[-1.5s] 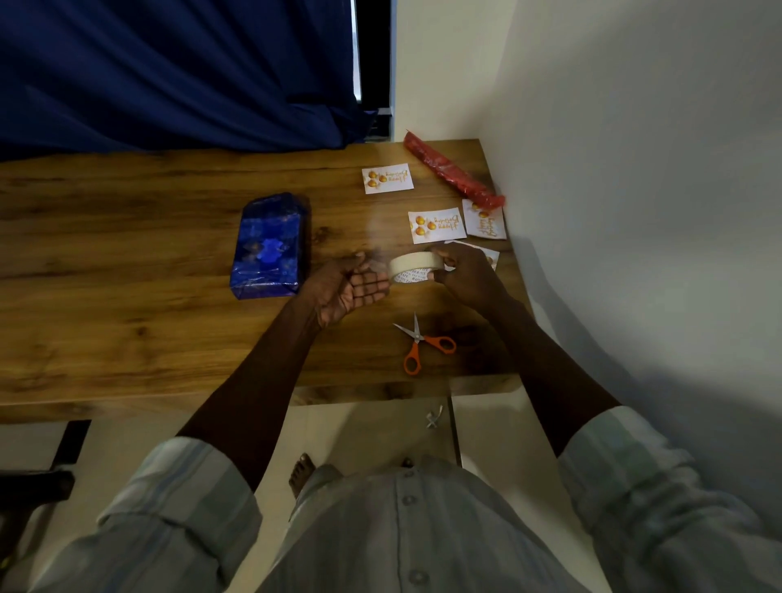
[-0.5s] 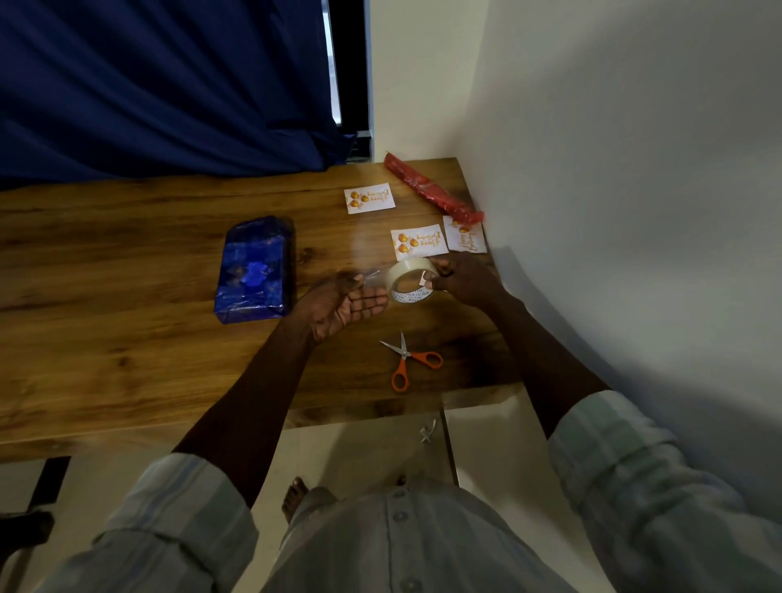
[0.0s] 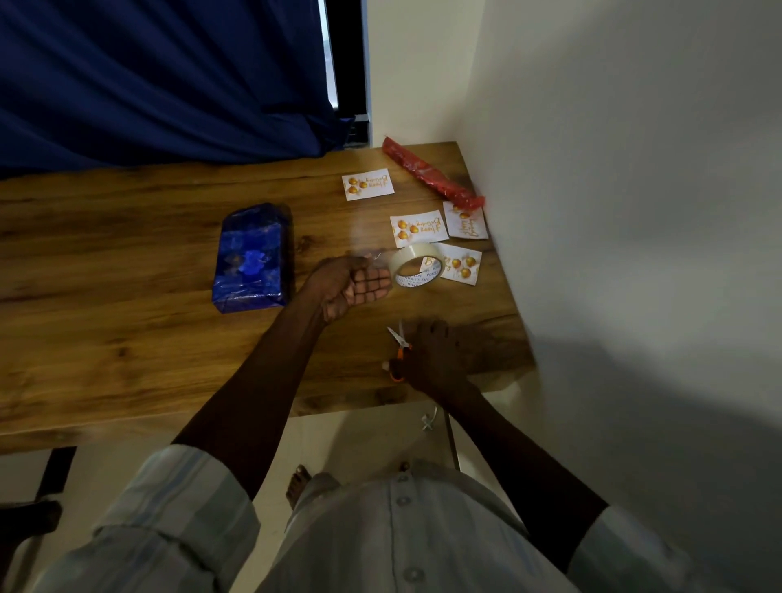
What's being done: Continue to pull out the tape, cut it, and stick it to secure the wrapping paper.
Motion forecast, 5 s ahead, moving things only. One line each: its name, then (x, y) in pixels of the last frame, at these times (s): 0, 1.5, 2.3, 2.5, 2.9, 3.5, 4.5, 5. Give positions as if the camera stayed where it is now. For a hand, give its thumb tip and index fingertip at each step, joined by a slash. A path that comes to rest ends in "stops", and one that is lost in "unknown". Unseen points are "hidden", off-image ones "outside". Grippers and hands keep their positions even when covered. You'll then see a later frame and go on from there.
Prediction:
roll of clear tape: (417, 265) (415, 268) (419, 264) (418, 264) (418, 266) (433, 258) (415, 265) (429, 282)
orange-handled scissors: (402, 348) (394, 303) (392, 286) (391, 287) (390, 289) (400, 274) (388, 342) (388, 342)
piece of clear tape: hidden hidden (371, 261) (369, 261) (369, 262) (360, 267) (360, 273) (336, 240)
left hand: (371, 262)/(380, 262) (367, 271)/(380, 271) (365, 267)/(380, 268) (367, 268)/(380, 268) (366, 271)/(382, 270) (357, 273)/(375, 274) (362, 279)/(377, 276) (332, 238)/(339, 236)
right hand: (386, 369)/(417, 328) (392, 313)/(388, 315) (391, 294)/(384, 297) (391, 302)/(385, 300) (392, 307)/(384, 302) (393, 273)/(390, 289) (432, 269)/(438, 244) (444, 273)/(457, 271)

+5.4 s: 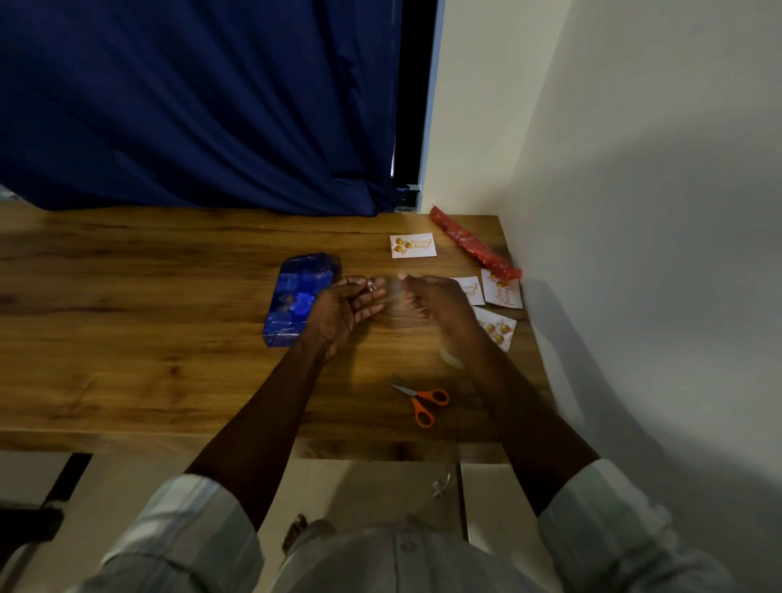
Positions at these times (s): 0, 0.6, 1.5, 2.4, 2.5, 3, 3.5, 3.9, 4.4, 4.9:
box wrapped in blue film: (297, 300) (297, 300) (297, 300) (297, 300) (297, 300) (300, 301) (291, 266) (287, 269) stops
piece of clear tape: (371, 285) (323, 276) (269, 240) (222, 259) (233, 250) hidden hidden hidden hidden hidden
left hand: (363, 283)/(369, 283) (319, 273)/(322, 271) (256, 253)/(260, 254) (257, 269)/(257, 274) (252, 249)/(249, 257) (276, 291)/(275, 296) (262, 270)/(259, 247) (260, 269)/(258, 244) (257, 272)/(251, 245) (254, 271)/(248, 248)
right hand: (399, 277)/(403, 292) (327, 265)/(335, 270) (264, 231)/(266, 235) (206, 251)/(255, 223) (221, 235)/(266, 223) (308, 294)/(318, 295) (312, 271)/(321, 256) (306, 262)/(313, 242) (295, 213)/(330, 215) (320, 200)/(314, 206)

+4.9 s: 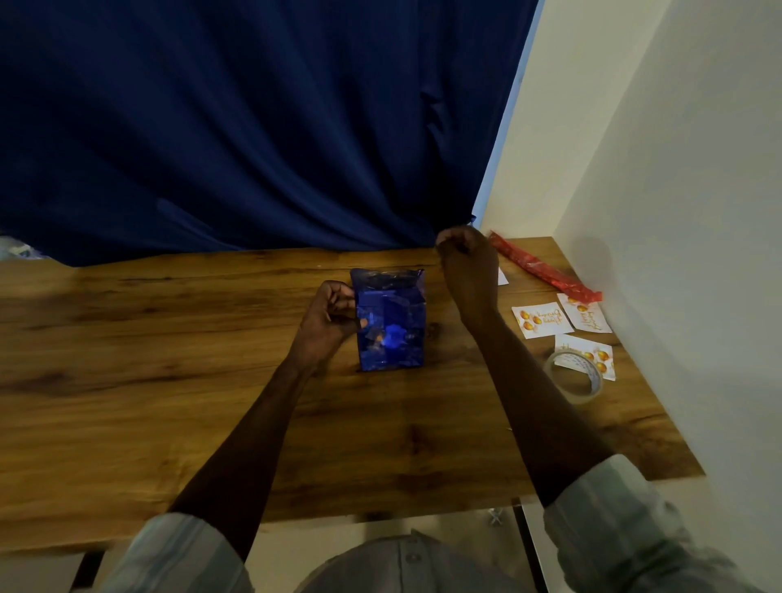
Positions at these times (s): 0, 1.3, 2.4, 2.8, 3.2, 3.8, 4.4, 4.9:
left hand: (365, 324)/(354, 299) (369, 324)/(360, 299) (371, 316)/(366, 295) (369, 316)/(362, 296) (372, 319)/(367, 299) (369, 319)/(366, 299) (375, 311)/(363, 302) (377, 321)/(361, 302)
right hand: (444, 246)/(438, 252) (429, 319)/(429, 305) (412, 310)/(404, 292) (422, 312)/(420, 290) (420, 308)/(395, 291) (421, 303)/(400, 299) (427, 317)/(430, 302) (420, 316)/(422, 297)

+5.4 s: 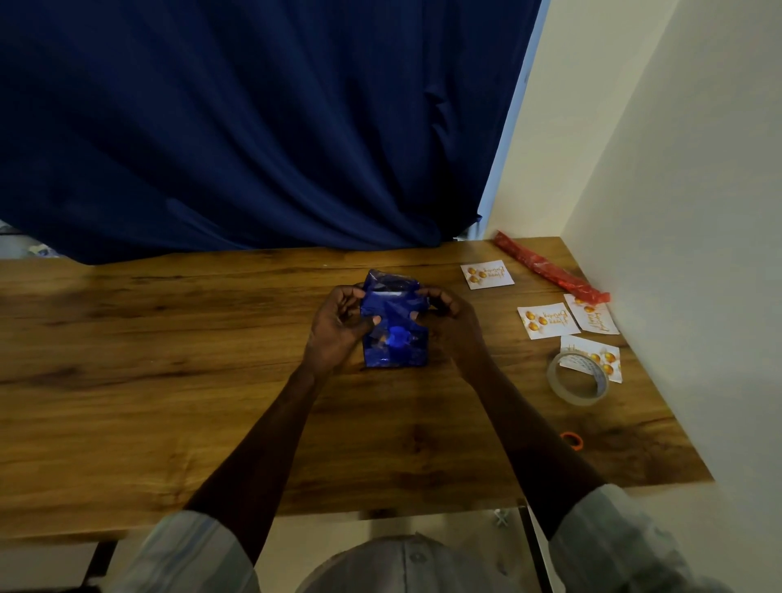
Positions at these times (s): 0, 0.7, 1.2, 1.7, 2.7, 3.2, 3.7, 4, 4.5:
left hand: (378, 322)/(366, 297) (375, 308)/(370, 298) (369, 299)/(373, 302) (368, 295)/(362, 289) (377, 301)/(378, 295) (374, 306)/(382, 297) (380, 298)/(386, 292) (379, 299)/(382, 296) (377, 298)/(380, 297)
right hand: (416, 316)/(416, 293) (419, 309)/(417, 295) (416, 300)/(412, 291) (417, 298)/(411, 292) (416, 307)/(416, 295) (418, 305)/(415, 299) (417, 302)/(413, 299) stops

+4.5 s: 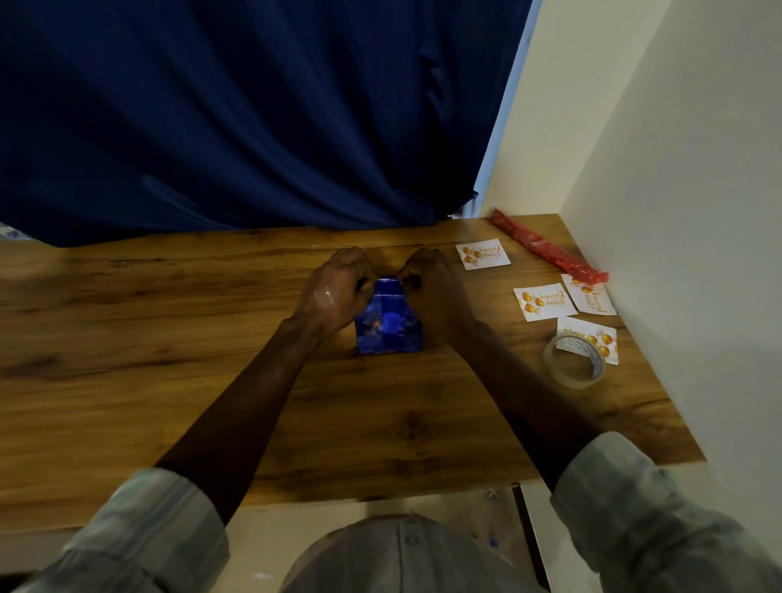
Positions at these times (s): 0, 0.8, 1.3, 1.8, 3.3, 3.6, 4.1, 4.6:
box wrapped in blue film: (389, 317) (388, 317) (390, 318) (388, 319) (375, 249) (313, 251) (305, 268) (301, 280)
piece of clear tape: (325, 296) (327, 295) (328, 295) hidden (330, 270) (361, 243) (352, 253) (352, 250)
left hand: (369, 283)/(372, 281) (378, 284)/(381, 282) (374, 287)/(374, 290) (376, 297)/(381, 284) (378, 250)/(381, 230) (374, 236)/(374, 219) (369, 246)/(366, 224) (362, 244)/(363, 226)
right hand: (409, 280)/(402, 284) (410, 283)/(403, 280) (404, 285)/(399, 280) (404, 291)/(400, 288) (394, 251)/(391, 242) (362, 239)/(365, 235) (357, 250)/(361, 263) (360, 247)/(359, 257)

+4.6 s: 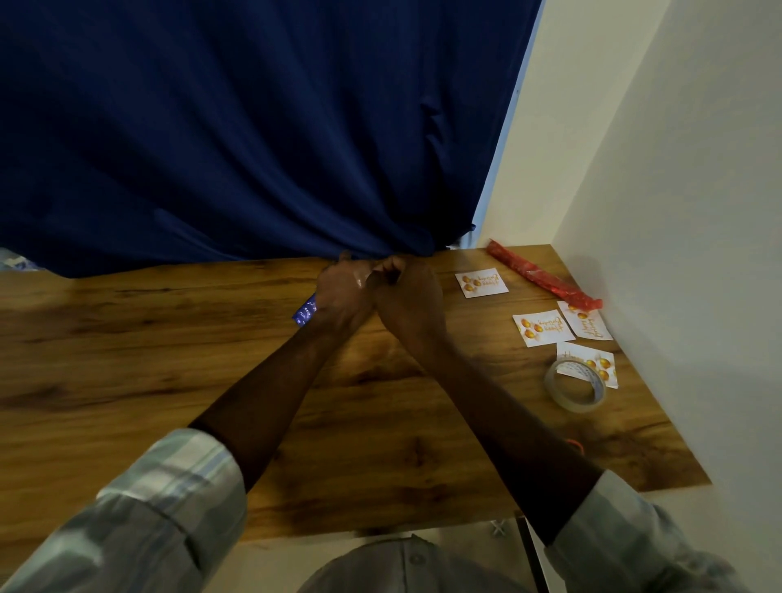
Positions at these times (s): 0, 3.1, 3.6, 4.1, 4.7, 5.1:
box wrapped in blue film: (312, 307) hidden hidden (384, 331) (371, 342) (415, 357)

